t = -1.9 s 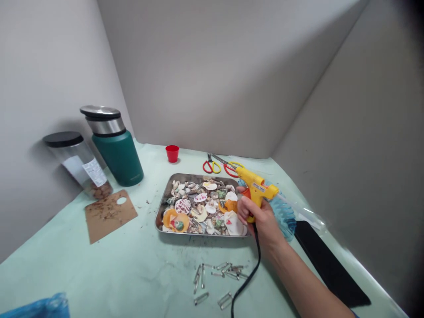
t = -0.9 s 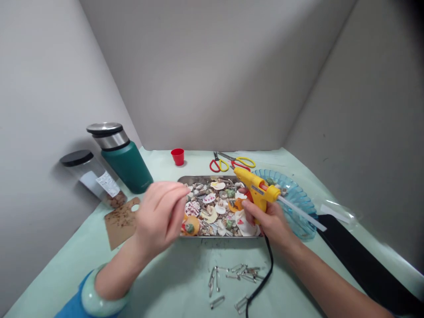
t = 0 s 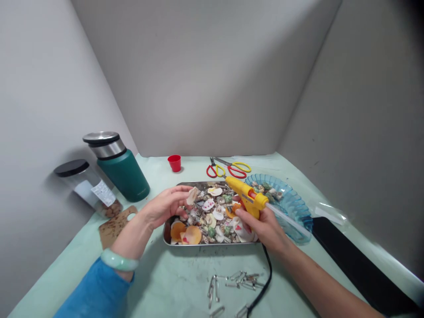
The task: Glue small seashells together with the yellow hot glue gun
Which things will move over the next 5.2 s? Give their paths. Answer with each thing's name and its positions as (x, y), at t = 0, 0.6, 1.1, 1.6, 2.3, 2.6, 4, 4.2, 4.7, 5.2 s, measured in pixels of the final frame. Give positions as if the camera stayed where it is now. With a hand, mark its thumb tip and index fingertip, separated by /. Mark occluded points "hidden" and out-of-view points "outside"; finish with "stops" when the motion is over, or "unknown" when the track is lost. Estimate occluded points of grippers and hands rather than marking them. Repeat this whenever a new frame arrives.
yellow hot glue gun: (248, 196) (248, 197) (247, 197) (235, 205) (229, 223) stops
white scallop shell with pink spots: (192, 195) hidden hidden hidden (205, 208) (207, 207) (208, 201) (208, 201) (203, 201) (202, 201)
left hand: (192, 195)/(197, 192) (195, 214)/(202, 216) (196, 222)/(202, 224) (198, 206)/(199, 210) (207, 202)/(207, 204) (207, 201)/(208, 204) (211, 195)/(211, 194) (210, 193)/(210, 194) stops
right hand: (237, 209)/(233, 200) (237, 210)/(233, 201) (236, 210)/(234, 202) (234, 217)/(231, 208) (217, 208)/(213, 206) (217, 206)/(218, 211) (218, 197)/(228, 212) (217, 197)/(224, 208) (216, 197)/(223, 209) (215, 198)/(217, 206)

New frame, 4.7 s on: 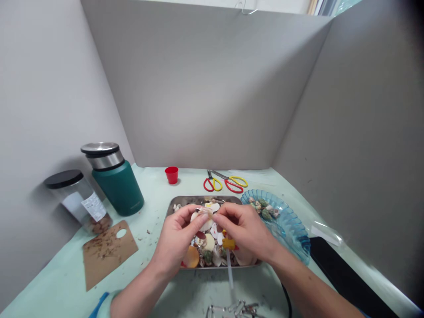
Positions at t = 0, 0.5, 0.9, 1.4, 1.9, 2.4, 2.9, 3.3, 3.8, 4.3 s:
right hand: (216, 216)/(222, 229) (214, 216)/(216, 225) (219, 219)/(212, 219) (219, 217)/(209, 218) (215, 214)/(218, 223) (214, 215)/(220, 225) (212, 217)/(216, 230) (212, 216)/(217, 228) stops

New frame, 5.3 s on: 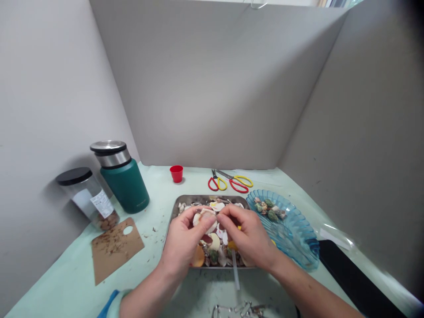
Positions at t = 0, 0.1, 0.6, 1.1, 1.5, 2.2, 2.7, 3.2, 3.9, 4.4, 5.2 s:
left hand: (213, 214)/(212, 211) (215, 214)/(212, 209) (214, 214)/(215, 213) (213, 214)/(215, 217) (213, 215)/(215, 220) (215, 219)/(216, 215) (212, 216)/(214, 216) (210, 216)/(212, 221) stops

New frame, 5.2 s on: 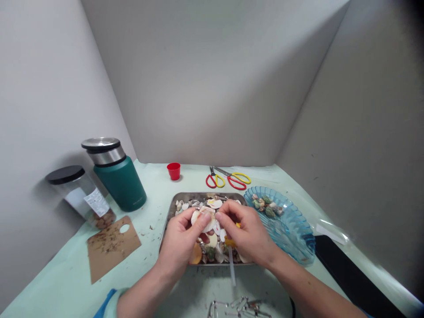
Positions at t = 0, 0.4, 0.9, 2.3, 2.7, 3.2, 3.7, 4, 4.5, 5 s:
left hand: (211, 214)/(212, 220) (210, 214)/(212, 222) (210, 214)/(212, 223) (210, 213)/(208, 221) (210, 216)/(207, 225) (211, 214)/(210, 216) (213, 217)/(209, 220) (217, 224)/(214, 231) (209, 226)/(216, 217) (211, 217)/(211, 219)
right hand: (218, 214)/(222, 224) (218, 216)/(222, 227) (218, 217)/(224, 227) (215, 224)/(219, 235) (213, 225)/(219, 235) (214, 221)/(219, 231) (220, 215)/(221, 220) (221, 215)/(212, 208) (222, 219)/(218, 224) (225, 219)/(226, 221)

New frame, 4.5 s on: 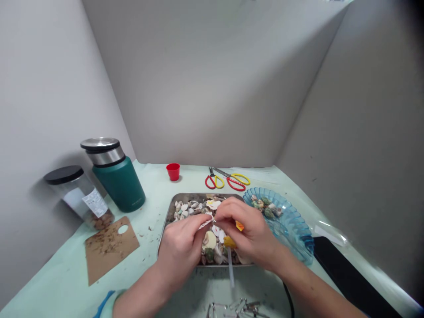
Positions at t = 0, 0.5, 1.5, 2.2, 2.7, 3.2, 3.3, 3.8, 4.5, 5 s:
yellow hot glue gun: (230, 239) (230, 239) (240, 193) (230, 200) (227, 201) (236, 200) (235, 200) (245, 212) (249, 202) (233, 204)
white scallop shell with pink spots: (206, 223) (196, 218) (184, 207) (198, 216) (196, 215) (187, 207) (184, 206) (186, 208) (191, 208) (201, 217)
left hand: (208, 227)/(215, 217) (210, 217)/(210, 220) (194, 199)/(197, 204) (210, 214)/(211, 217) (210, 214)/(212, 217) (201, 207)/(202, 208) (199, 205)/(199, 205) (177, 214)/(192, 196) (204, 208)/(207, 207) (208, 211)/(213, 213)
right hand: (221, 220)/(217, 225) (224, 219)/(225, 222) (249, 208)/(248, 208) (212, 218)/(213, 209) (212, 217)/(212, 210) (224, 215)/(221, 212) (227, 218)/(223, 216) (239, 235)/(234, 231) (234, 218)/(231, 216) (215, 217)/(218, 213)

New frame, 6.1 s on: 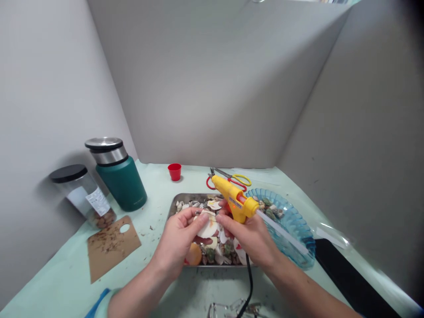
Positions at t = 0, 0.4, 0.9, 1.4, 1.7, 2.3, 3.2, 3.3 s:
yellow hot glue gun: (237, 200) (235, 202) (239, 202) (244, 210) (248, 216) (255, 226) (236, 229) (235, 229)
white scallop shell with pink spots: (207, 224) (200, 221) (190, 211) (186, 208) (185, 211) (190, 217) (189, 213) (189, 213)
left hand: (211, 213)/(212, 216) (210, 212)/(213, 217) (202, 207)/(203, 215) (198, 206)/(200, 205) (190, 209)/(201, 202) (198, 214)/(207, 207) (202, 217)/(199, 218) (200, 216)/(198, 218)
right hand: (218, 215)/(218, 206) (216, 215)/(216, 207) (229, 220)/(223, 217) (236, 232)/(231, 228) (241, 241)/(233, 233) (246, 246)/(253, 242) (240, 237)/(240, 240) (240, 238)/(240, 247)

